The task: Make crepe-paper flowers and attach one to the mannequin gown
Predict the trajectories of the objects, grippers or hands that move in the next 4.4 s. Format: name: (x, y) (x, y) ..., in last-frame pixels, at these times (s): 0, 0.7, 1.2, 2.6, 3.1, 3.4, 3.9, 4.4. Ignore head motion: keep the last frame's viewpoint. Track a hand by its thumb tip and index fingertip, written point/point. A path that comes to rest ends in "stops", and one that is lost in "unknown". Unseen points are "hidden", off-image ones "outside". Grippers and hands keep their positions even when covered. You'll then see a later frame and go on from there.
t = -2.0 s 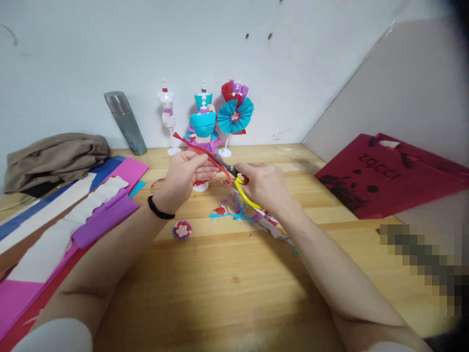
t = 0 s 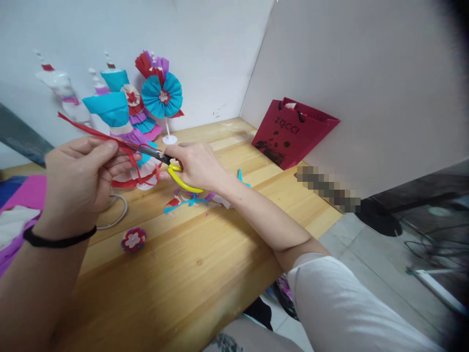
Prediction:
scissors with yellow and red handles: (169, 163) (172, 167) (171, 166) (185, 176) (172, 153) (176, 150) (177, 147) (176, 160)
red crepe-paper strip: (101, 136) (108, 144) (111, 147) (124, 160) (152, 175) (159, 197) (155, 185) (153, 180)
left hand: (123, 145)/(121, 148) (127, 147)/(127, 152) (131, 149)/(136, 152) (122, 145)/(122, 160) (159, 181)/(150, 194) (162, 186)/(154, 201) (159, 177)/(141, 204) (150, 154)/(156, 175)
right hand: (155, 169)/(165, 161) (158, 173)/(169, 167) (156, 172)/(168, 167) (178, 187)/(192, 192) (141, 186)/(157, 160) (153, 176)/(155, 153) (146, 168)/(155, 149) (147, 179)/(142, 162)

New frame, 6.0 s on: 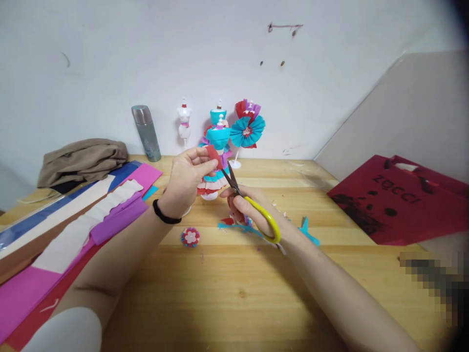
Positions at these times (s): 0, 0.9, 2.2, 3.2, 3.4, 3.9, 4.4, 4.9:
scissors with yellow and red handles: (238, 196) (236, 194) (265, 177) (252, 183) (239, 191) stops
red crepe-paper strip: (215, 156) (219, 159) (236, 172) (222, 155) (219, 153) (222, 158) stops
left hand: (223, 162)/(218, 155) (224, 162)/(220, 157) (242, 179)/(236, 167) (228, 164)/(217, 143) (224, 161)/(214, 141) (228, 166)/(218, 146) (226, 167)/(216, 148) (224, 166)/(215, 151)
right hand: (231, 199)/(224, 204) (227, 194)/(220, 200) (241, 182)/(246, 172) (242, 183)/(233, 185) (231, 193)/(222, 196) (227, 194)/(222, 195) stops

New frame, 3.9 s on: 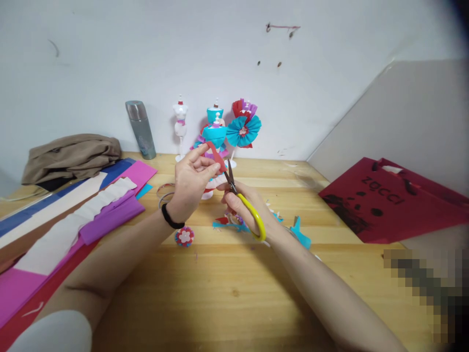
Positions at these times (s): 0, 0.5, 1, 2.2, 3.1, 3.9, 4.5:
left hand: (223, 165)/(213, 145) (222, 166)/(211, 147) (220, 165)/(211, 149) (221, 164)/(212, 149) (217, 159)/(208, 144) (215, 158)/(208, 141) (221, 163)/(212, 145)
right hand: (222, 194)/(216, 194) (220, 195)/(218, 194) (220, 194)/(218, 197) (217, 191)/(226, 202) stops

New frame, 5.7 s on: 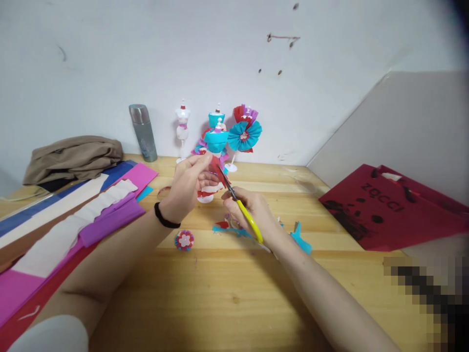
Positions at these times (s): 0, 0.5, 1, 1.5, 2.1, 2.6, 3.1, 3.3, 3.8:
left hand: (219, 154)/(216, 164) (222, 164)/(211, 153) (224, 165)/(213, 154) (224, 166)/(214, 155) (225, 170)/(217, 157) (225, 169)/(215, 156) (226, 167)/(217, 157) (222, 163)/(213, 152) (220, 166)/(212, 151)
right hand: (220, 201)/(227, 208) (224, 199)/(223, 209) (221, 202)/(222, 206) (221, 202)/(224, 207) (219, 199)/(218, 204) (221, 197)/(218, 204) unknown

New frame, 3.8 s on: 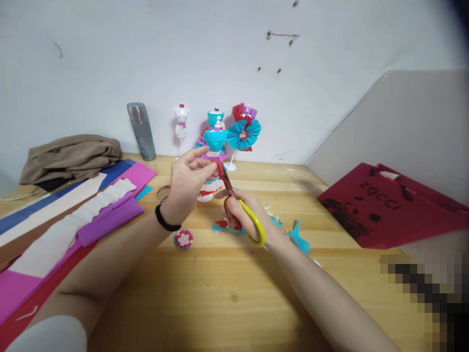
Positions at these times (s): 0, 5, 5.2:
scissors with yellow and red handles: (233, 196) (223, 267) (223, 267)
red crepe-paper strip: (218, 169) (215, 170) (225, 184)
left hand: (219, 164)/(210, 150) (212, 158)/(210, 146) (227, 169)/(224, 157)

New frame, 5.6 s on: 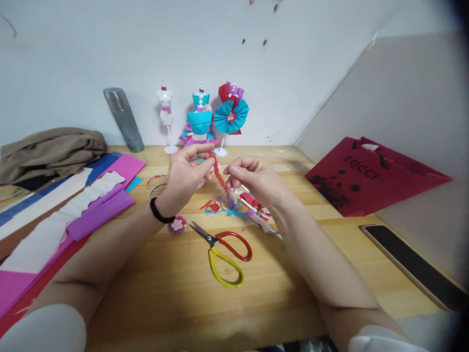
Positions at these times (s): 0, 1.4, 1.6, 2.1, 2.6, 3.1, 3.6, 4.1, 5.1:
red crepe-paper strip: (217, 171) (228, 172) (228, 171) (229, 173) (227, 176) (224, 177) (191, 194) (182, 203) (182, 180)
left hand: (218, 160)/(216, 148) (223, 184)/(223, 184) (224, 177)/(220, 183) (231, 168)/(228, 180) (235, 186)/(222, 195) (223, 189)/(211, 195) (175, 200)/(169, 205) (182, 213)/(186, 219) (179, 178)/(181, 175)
right hand: (224, 169)/(226, 175) (232, 171)/(235, 173) (234, 168)/(237, 171) (233, 174)/(233, 178) (233, 174)/(233, 177) (235, 180)/(239, 178) (208, 197)/(215, 194) (186, 208)/(193, 204) (216, 256)/(211, 245)

